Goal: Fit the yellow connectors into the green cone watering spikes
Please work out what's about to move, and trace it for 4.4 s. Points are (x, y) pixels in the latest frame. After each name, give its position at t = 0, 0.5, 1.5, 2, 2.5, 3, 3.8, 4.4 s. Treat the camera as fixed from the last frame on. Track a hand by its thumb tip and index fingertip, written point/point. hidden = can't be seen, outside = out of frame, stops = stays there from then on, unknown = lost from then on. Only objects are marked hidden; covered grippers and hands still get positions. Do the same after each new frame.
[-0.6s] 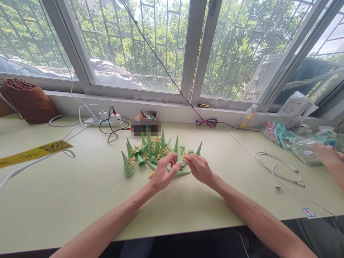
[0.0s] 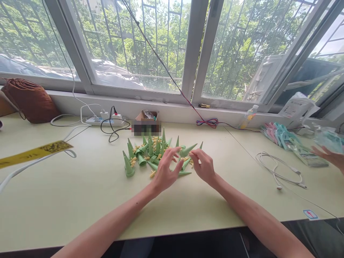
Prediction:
green cone watering spike: (186, 151) (180, 161) (184, 155) (179, 162) (179, 154) (182, 159) (183, 167) (182, 155)
yellow connector: (190, 154) (183, 158) (188, 158) (183, 158) (183, 159) (187, 158) stops
left hand: (182, 160)/(182, 148) (178, 155)/(180, 170) (183, 161)/(184, 154) (176, 154)/(173, 173) (180, 160)/(174, 168) (183, 163)/(189, 155) (183, 159)/(177, 169) (182, 160)/(182, 165)
right hand: (193, 154)/(191, 158) (186, 161)/(184, 161) (191, 157)/(189, 163) (187, 162)/(182, 163) (186, 162)/(182, 162) (189, 160)/(189, 166) (188, 161)/(186, 162) (188, 159)/(187, 162)

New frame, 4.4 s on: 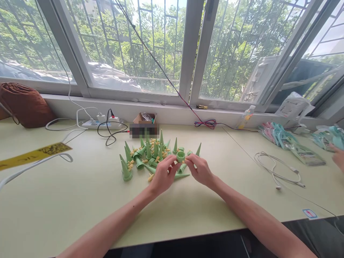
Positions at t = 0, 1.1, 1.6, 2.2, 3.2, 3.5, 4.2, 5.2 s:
green cone watering spike: (181, 157) (179, 160) (181, 155) (178, 163) (182, 170) (180, 162) (181, 158) (182, 159)
left hand: (180, 162)/(180, 167) (180, 163)/(177, 170) (180, 163)/(180, 159) (177, 156)/(176, 178) (182, 165)/(177, 164) (179, 166)/(179, 159) (176, 158)/(174, 168) (180, 163)/(184, 153)

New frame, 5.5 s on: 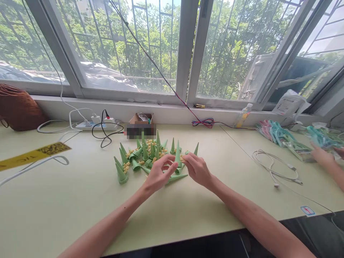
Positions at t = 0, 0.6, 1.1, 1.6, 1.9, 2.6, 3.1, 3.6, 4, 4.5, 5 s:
green cone watering spike: (178, 157) (177, 161) (176, 164) (177, 165) (177, 165) (176, 163) (176, 164) (176, 165) (176, 165) (176, 164) (170, 156)
left hand: (178, 163)/(178, 162) (176, 165)/(181, 157) (176, 159)/(174, 175) (179, 164)/(170, 172) (178, 165)/(171, 171) (179, 163)/(171, 171) (178, 160)/(173, 169) (179, 161)/(174, 169) (179, 162)/(173, 170) (179, 162)/(174, 170) (174, 157)/(171, 154)
right hand: (185, 161)/(183, 164) (184, 162)/(183, 166) (183, 162)/(181, 165) (183, 162)/(182, 167) (182, 161)/(182, 168) (181, 161)/(182, 169) (182, 161)/(181, 170) (181, 163)/(180, 170) (180, 163)/(180, 170) (180, 163)/(180, 170) (187, 154)/(185, 157)

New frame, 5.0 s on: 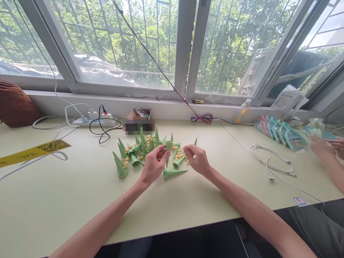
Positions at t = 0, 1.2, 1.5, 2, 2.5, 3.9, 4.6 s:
left hand: (172, 151)/(169, 149) (171, 158)/(171, 151) (171, 158)/(171, 151) (171, 159)/(171, 152) (172, 159)/(171, 152) (172, 157)/(173, 157) (174, 158)/(174, 158)
right hand: (185, 149)/(183, 152) (186, 152)/(182, 152) (184, 154)/(179, 154) (186, 154)/(178, 155) (187, 155)/(180, 157) (182, 153)/(181, 154) (179, 155)/(179, 155)

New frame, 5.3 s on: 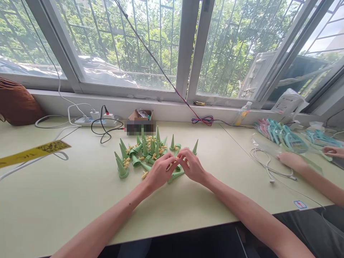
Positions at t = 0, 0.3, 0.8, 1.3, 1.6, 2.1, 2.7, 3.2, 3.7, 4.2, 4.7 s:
yellow connector: (177, 158) (177, 157) (177, 155) (180, 155) (180, 154) (180, 154) (180, 152) (179, 153) stops
left hand: (178, 162)/(178, 166) (176, 160)/(178, 164) (173, 157)/(176, 160) (171, 156)/(173, 160) (171, 157)/(171, 154) (171, 162)/(172, 154) (172, 154)/(168, 146) (173, 156)/(170, 147) stops
right hand: (179, 159)/(178, 160) (180, 158)/(180, 159) (182, 156)/(178, 157) (183, 154)/(179, 155) (183, 153)/(180, 155) (183, 154)/(179, 155) (184, 153)/(181, 153) (182, 153)/(179, 154) (180, 155)/(178, 155) stops

